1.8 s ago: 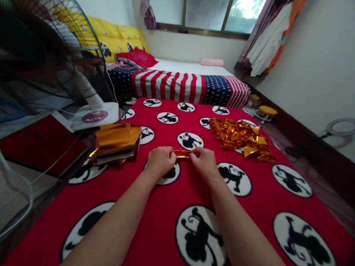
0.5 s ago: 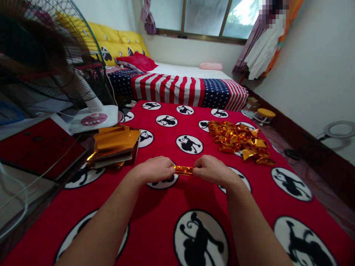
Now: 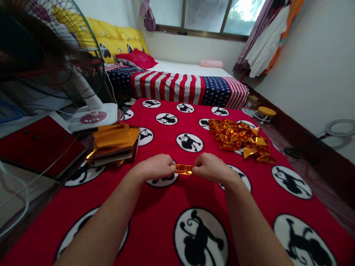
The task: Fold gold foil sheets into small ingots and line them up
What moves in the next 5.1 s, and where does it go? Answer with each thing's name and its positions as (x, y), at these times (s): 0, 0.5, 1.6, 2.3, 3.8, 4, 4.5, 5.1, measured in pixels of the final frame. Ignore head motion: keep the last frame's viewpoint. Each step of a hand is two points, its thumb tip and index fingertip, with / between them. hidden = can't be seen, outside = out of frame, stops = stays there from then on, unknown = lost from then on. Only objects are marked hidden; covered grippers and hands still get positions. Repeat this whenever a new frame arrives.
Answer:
gold foil ingot: (184, 169) (185, 170) (184, 168) (183, 166) (182, 162) stops
left hand: (173, 170)/(168, 178) (175, 171)/(169, 178) (177, 171)/(170, 176) (177, 168)/(169, 174) (180, 161)/(168, 170) (179, 159)/(168, 168) stops
right hand: (195, 169)/(199, 175) (197, 172)/(199, 176) (195, 172)/(200, 176) (194, 170)/(197, 175) (189, 164)/(194, 170) (190, 165)/(195, 170) (192, 165)/(196, 171) (191, 161)/(195, 168)

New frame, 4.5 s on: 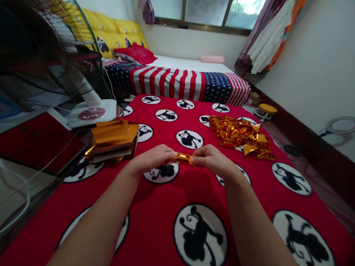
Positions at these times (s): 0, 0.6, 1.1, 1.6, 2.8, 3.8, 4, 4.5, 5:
gold foil ingot: (184, 158) (183, 157) (184, 156) (183, 155) (185, 151) (187, 144) (187, 144) (191, 143) (217, 150)
left hand: (180, 154)/(169, 164) (179, 155)/(170, 163) (179, 155)/(170, 164) (181, 151)/(170, 160) (178, 152)/(175, 157) (166, 148)/(169, 141) (167, 148)/(170, 141) (170, 148)/(171, 141) (171, 147)/(173, 143)
right hand: (192, 162)/(196, 168) (191, 157)/(195, 164) (191, 154)/(196, 161) (190, 156)/(195, 163) (192, 148)/(190, 149) (203, 152)/(200, 145) (198, 150)/(198, 148) (202, 148)/(203, 153) (230, 152)/(229, 155)

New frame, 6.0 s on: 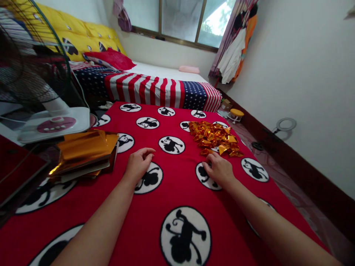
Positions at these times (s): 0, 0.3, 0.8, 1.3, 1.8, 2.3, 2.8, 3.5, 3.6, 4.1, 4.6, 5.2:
left hand: (153, 154)/(155, 151) (153, 154)/(155, 151) (153, 155)/(156, 152) (153, 155)/(156, 152) (153, 155)/(156, 152) (153, 153)/(156, 151) (154, 154)/(157, 152) (153, 154)/(157, 153) (154, 154)/(158, 153) (154, 154)/(158, 153) (157, 149)/(160, 148) (168, 140)/(166, 134)
right hand: (204, 161)/(208, 163) (203, 155)/(207, 157) (200, 150)/(202, 136) (196, 148)/(197, 140) (195, 147)/(196, 136) (196, 149)/(198, 136) (198, 130)/(197, 126) (193, 128)/(193, 125) (194, 127)/(194, 124) (198, 126)/(198, 125) (199, 135)/(199, 136) (196, 128)/(196, 129)

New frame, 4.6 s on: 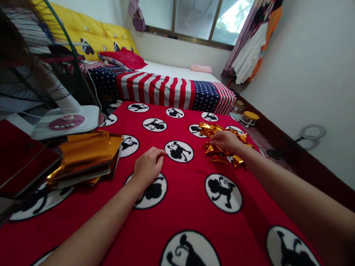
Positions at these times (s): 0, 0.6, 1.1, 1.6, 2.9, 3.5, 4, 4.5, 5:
left hand: (162, 156)/(166, 154) (175, 145)/(173, 138) stops
right hand: (210, 142)/(210, 143) (207, 134)/(206, 135) (208, 140)/(207, 141) (212, 138)/(213, 138) (215, 131)/(216, 131) (221, 155)/(219, 157) (221, 149)/(219, 149) (218, 157)/(216, 152) (216, 147)/(215, 144)

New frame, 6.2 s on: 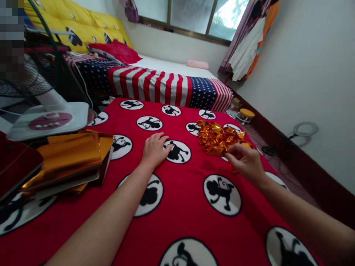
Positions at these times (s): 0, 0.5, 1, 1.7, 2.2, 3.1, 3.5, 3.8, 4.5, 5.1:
right hand: (226, 153)/(227, 156) (220, 153)/(220, 156) (216, 148)/(216, 149) (211, 141)/(206, 138) (209, 143)/(206, 135) (209, 143)/(209, 140) (208, 148)/(208, 142) (208, 142)/(204, 139) (210, 132)/(208, 133) (214, 136)/(210, 136)

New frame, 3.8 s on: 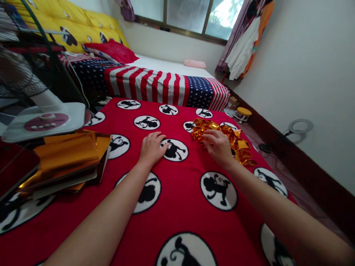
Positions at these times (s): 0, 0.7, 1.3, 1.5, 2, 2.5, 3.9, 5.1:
right hand: (204, 139)/(201, 137) (207, 130)/(205, 131) (210, 134)/(207, 134) (206, 138)/(203, 137) (208, 133)/(207, 134) (206, 148)/(206, 149) (218, 123)/(218, 121) (215, 129)/(218, 128)

